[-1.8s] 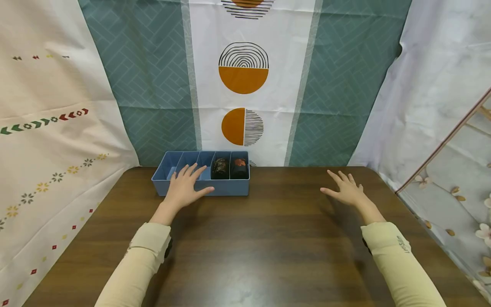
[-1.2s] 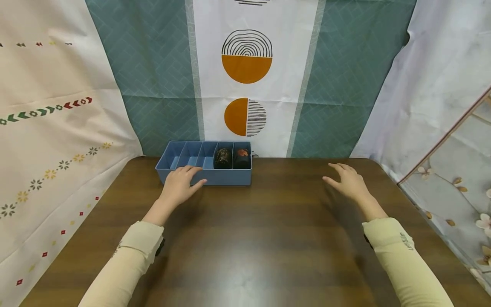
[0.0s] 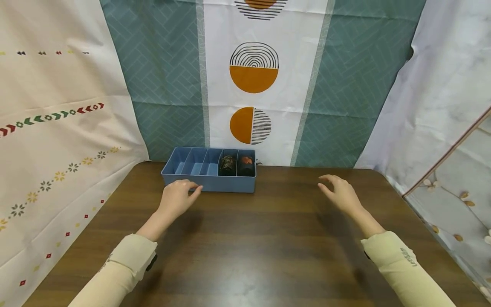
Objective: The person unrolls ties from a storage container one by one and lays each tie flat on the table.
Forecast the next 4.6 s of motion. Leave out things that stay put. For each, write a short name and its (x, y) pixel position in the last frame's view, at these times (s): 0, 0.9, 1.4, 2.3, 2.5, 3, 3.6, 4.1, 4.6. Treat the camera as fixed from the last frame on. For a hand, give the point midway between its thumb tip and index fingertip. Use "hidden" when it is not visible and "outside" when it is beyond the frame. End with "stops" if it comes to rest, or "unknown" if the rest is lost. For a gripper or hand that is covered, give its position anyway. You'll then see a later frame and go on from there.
left hand: (198, 189) (190, 182) (187, 176) (196, 165) (200, 162) (203, 159) (205, 163) stops
right hand: (317, 182) (289, 178) (278, 179) (254, 181) (251, 182) (240, 185) (232, 173) (225, 168) (222, 164)

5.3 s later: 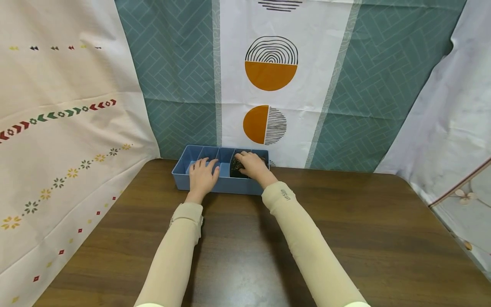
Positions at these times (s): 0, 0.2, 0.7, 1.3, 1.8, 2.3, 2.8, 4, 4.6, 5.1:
dark floral patterned tie: (238, 166) (238, 166) (236, 167) (236, 167) (237, 167) (237, 168) (239, 168) (244, 166) (251, 167) (256, 174)
right hand: (235, 165) (234, 167) (234, 167) (233, 169) (233, 169) (233, 169) (235, 168) (241, 162) (250, 164) (255, 171)

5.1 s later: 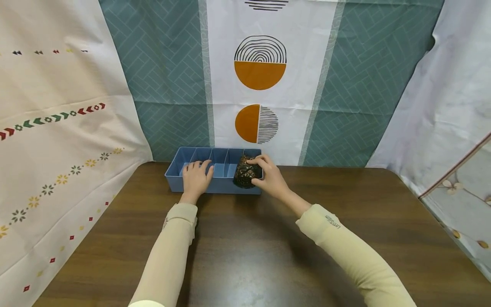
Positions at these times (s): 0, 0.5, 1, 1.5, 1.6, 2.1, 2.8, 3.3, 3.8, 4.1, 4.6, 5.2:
dark floral patterned tie: (247, 173) (257, 180) (266, 192) (271, 200) (273, 201) (276, 211) (272, 216) (272, 217) (271, 216) (271, 218) (268, 219) (266, 219)
left hand: (209, 164) (209, 164) (211, 165) (231, 179) (237, 185) (259, 206) (267, 210) (266, 211) (264, 212) (261, 214) (253, 216) (246, 220)
right hand: (247, 170) (259, 178) (268, 189) (274, 198) (275, 200) (278, 210) (273, 215) (275, 217) (273, 215) (272, 216) stops

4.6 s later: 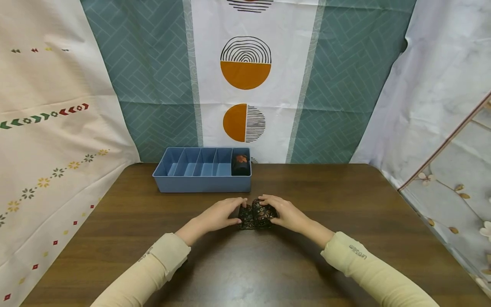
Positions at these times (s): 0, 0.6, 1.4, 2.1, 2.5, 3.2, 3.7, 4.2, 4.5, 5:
dark floral patterned tie: (257, 215) (255, 216) (258, 218) (254, 219) (250, 219) (247, 220) stops
left hand: (242, 213) (235, 217) (246, 220) (241, 222) (237, 222) (230, 224) (226, 223) (223, 224) (222, 225) (232, 221)

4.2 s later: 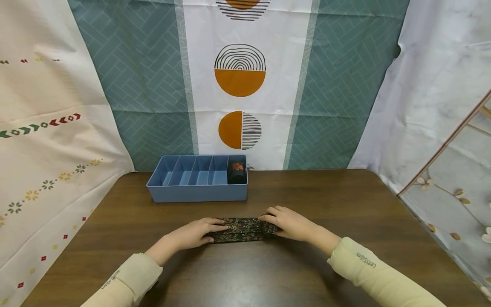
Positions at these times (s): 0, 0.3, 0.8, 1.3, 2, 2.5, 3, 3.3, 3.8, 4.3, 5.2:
dark floral patterned tie: (240, 229) (239, 229) (242, 229) (249, 230) (248, 230) (249, 231) (250, 230) stops
left hand: (219, 234) (217, 235) (228, 231) (247, 231) (248, 232) (248, 232) (248, 232) (248, 232) (248, 233) (248, 232) (243, 232)
right hand: (264, 226) (263, 227) (263, 225) (264, 226) (266, 225) (268, 227) (272, 226) (274, 226) (278, 225) (284, 224) (288, 225)

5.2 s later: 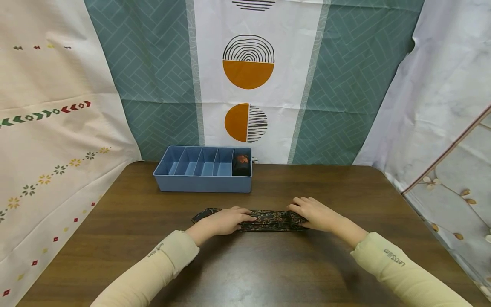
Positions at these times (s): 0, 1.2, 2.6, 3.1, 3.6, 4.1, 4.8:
dark floral patterned tie: (256, 222) (249, 220) (247, 219) (239, 219) stops
left hand: (246, 224) (236, 223) (240, 222) (261, 224) (268, 226) stops

